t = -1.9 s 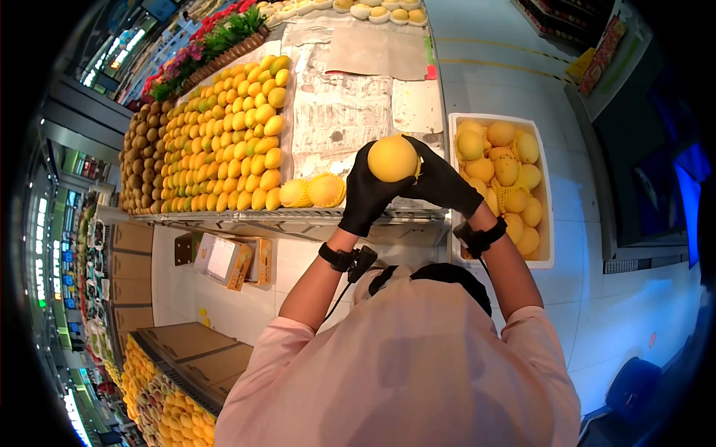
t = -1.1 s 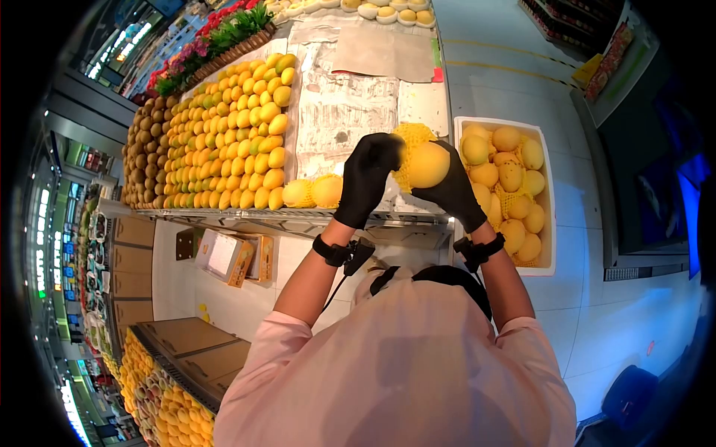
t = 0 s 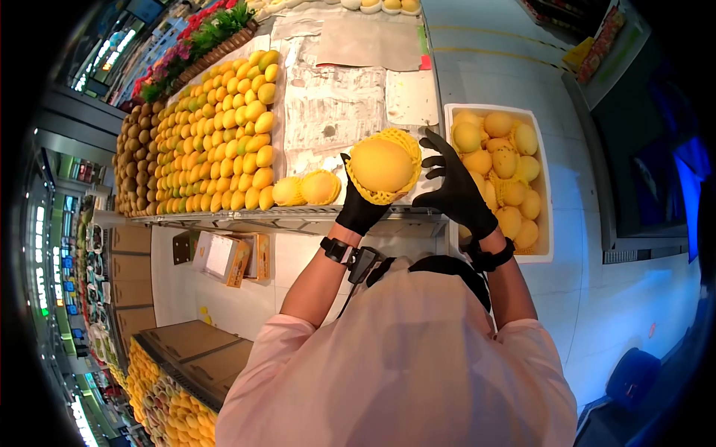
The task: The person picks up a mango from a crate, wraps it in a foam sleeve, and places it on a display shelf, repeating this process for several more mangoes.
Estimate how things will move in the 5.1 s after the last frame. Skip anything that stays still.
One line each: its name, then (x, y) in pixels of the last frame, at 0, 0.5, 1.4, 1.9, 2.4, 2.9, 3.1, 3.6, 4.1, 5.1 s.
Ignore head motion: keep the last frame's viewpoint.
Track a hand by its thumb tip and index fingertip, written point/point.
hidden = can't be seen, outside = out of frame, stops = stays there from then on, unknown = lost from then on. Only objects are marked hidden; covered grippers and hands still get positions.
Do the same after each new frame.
large yellow mango: (383, 165) (381, 173) (387, 185) (416, 174) (500, 189) (566, 257) (562, 272) (559, 281) (548, 274) (548, 275)
yellow foam net sleeve: (385, 184) (384, 189) (372, 190) (401, 187) (431, 165) (485, 180) (494, 188) (504, 195) (512, 219) (512, 219)
left hand: (400, 185)/(394, 156) (353, 161)/(383, 151) (379, 180)/(385, 167) (383, 175)/(387, 175) (400, 153)/(410, 152) (471, 175)/(464, 154) (482, 179)/(480, 168) (493, 189)/(487, 168) (512, 191)/(515, 183) (523, 200)/(525, 198)
right hand: (410, 203)/(424, 135) (415, 178)/(415, 158) (386, 209)/(391, 157) (413, 184)/(420, 156) (506, 202)/(488, 179) (550, 257)/(562, 250) (567, 278)/(561, 262) (562, 285)/(557, 272) (562, 284)/(548, 265) (556, 282)/(548, 265)

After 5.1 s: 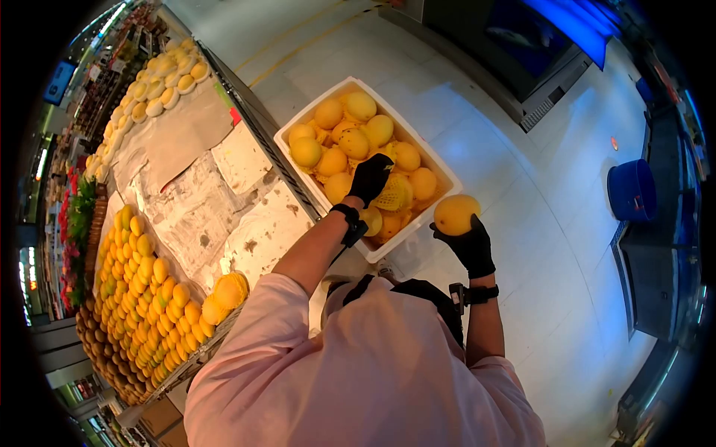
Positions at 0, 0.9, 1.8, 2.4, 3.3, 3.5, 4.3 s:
large yellow mango: (456, 216) (460, 219) (450, 209) (429, 193) (366, 185) (359, 190) (317, 205)
yellow foam net sleeve: hidden hidden (375, 162) (345, 160) (319, 194) (332, 201) (294, 216)
left hand: (387, 168)/(388, 163) (381, 165)/(365, 156) (373, 160)/(374, 152) (335, 167)/(335, 153) (305, 208)/(304, 182) (326, 221)/(314, 182) (301, 231)/(273, 188)
right hand: (467, 218)/(452, 205) (478, 219)/(455, 210) (446, 219)/(443, 200) (446, 195)/(423, 182) (367, 203)/(363, 181) (362, 202)/(351, 182) (315, 232)/(313, 192)

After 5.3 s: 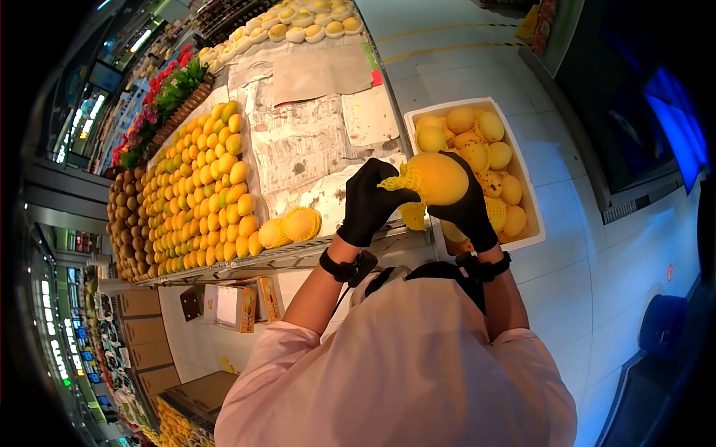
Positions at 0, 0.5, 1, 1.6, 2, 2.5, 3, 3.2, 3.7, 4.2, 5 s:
large yellow mango: (437, 179) (437, 173) (442, 174) (433, 174) (403, 171) (364, 179) (347, 218) (345, 218) (325, 214) stops
yellow foam net sleeve: (407, 188) (407, 180) (409, 180) (400, 172) (374, 168) (369, 200) (353, 235) (352, 234) (325, 229) (339, 217) (338, 220)
left hand: (413, 196)/(394, 175) (409, 186)/(402, 173) (409, 191)/(404, 177) (402, 181)/(401, 151) (367, 182)/(380, 151) (319, 177)/(363, 161) (333, 214)/(344, 203) (323, 213)/(332, 207) (303, 225)/(293, 205) (325, 228)/(321, 206) (319, 231)/(318, 204)
right hand: (424, 207)/(444, 156) (421, 200)/(447, 152) (425, 200)/(450, 149) (417, 200)/(435, 154) (389, 197)/(412, 150) (390, 218)/(392, 150) (351, 243)/(344, 197) (344, 241)/(337, 202) (329, 229)/(323, 202) (336, 227)/(323, 196) (344, 224)/(342, 206)

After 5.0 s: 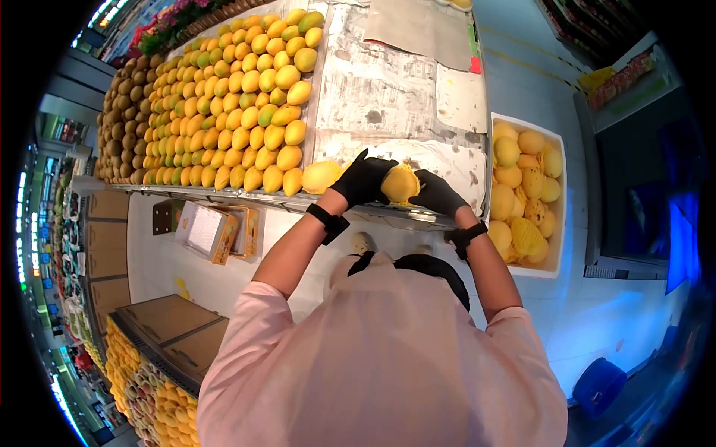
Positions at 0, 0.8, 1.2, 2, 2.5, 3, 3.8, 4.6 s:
yellow foam net sleeve: (527, 237) (527, 237) (527, 237) (547, 228) (506, 220) (481, 210) (459, 206) (461, 157)
yellow foam net sleeve: (407, 192) (423, 196) stops
large yellow mango: (500, 236) (500, 236) (500, 236) (500, 236) (500, 236) (500, 236) (500, 239) (556, 206)
left hand: (387, 198)/(397, 168) (399, 161)/(402, 160) (435, 174)/(429, 195) (489, 207)/(487, 216) (512, 212)/(509, 211) (470, 208)/(481, 191) (441, 213)/(447, 199) (442, 171)/(455, 169)
right hand: (410, 198)/(412, 178) (443, 192)/(442, 188) (499, 227)/(501, 234) (546, 249)/(549, 240) (501, 249)/(503, 240) (528, 246)/(529, 238) (491, 239)/(502, 226) (546, 222)/(552, 187)

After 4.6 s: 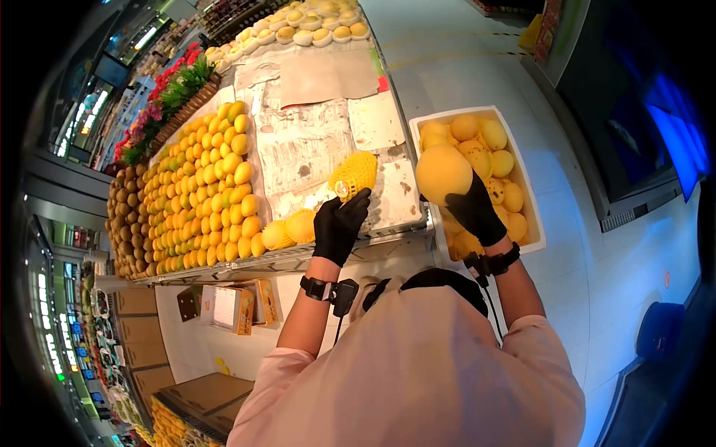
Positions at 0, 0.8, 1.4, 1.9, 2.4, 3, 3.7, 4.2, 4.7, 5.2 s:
yellow foam net sleeve: (354, 175) (336, 149) (336, 149) (353, 171) (365, 172) (359, 185) (367, 198) (383, 195) (386, 206) (387, 228)
large yellow mango: (443, 174) (365, 180) (362, 176) (409, 171) (393, 180) (385, 180) (356, 178) (377, 175) (384, 181) (385, 210)
left hand: (336, 195)/(354, 187) (382, 198)/(364, 166) (351, 182)/(365, 171) (342, 181)/(337, 177) (357, 188)/(358, 172) (378, 208)/(354, 153) (335, 188)/(347, 175) (361, 192)/(351, 169) (386, 219)/(366, 173) (398, 225)/(374, 195)
right hand: (445, 195)/(444, 158) (389, 218)/(392, 146) (362, 200)/(373, 151) (417, 179)/(406, 160) (395, 194)/(397, 162) (382, 204)/(389, 158) (373, 212)/(374, 173) (402, 173)/(383, 172) (394, 197)/(396, 163) (389, 240)/(383, 191)

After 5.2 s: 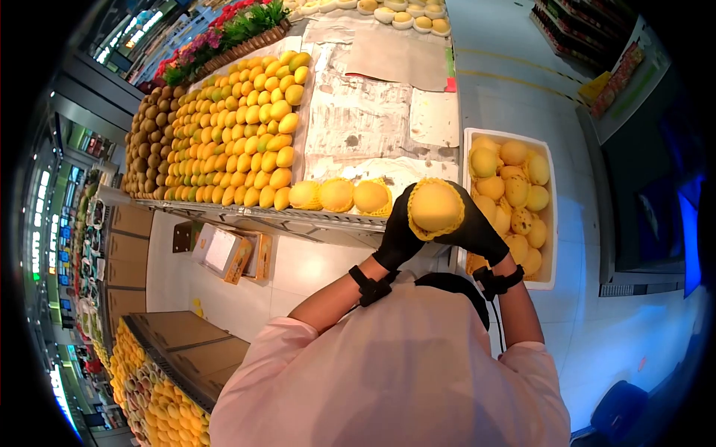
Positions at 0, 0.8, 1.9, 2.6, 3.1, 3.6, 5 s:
yellow foam net sleeve: (434, 223) (415, 206) (411, 212) (424, 208) (427, 203) (418, 205) (423, 191)
large yellow mango: (435, 206) (416, 194) (410, 201) (416, 203) (421, 197) (420, 195) (426, 184)
left hand: (440, 224)/(427, 188) (407, 210)/(405, 173) (406, 215)/(411, 187) (409, 219)/(421, 187) (416, 213)/(424, 181) (410, 204)/(415, 173) (393, 240)/(385, 251)
right hand: (430, 235)/(438, 187) (410, 216)/(417, 178) (407, 223)/(411, 188) (420, 224)/(422, 191) (423, 223)/(429, 189) (422, 216)/(425, 182) (480, 271)/(479, 274)

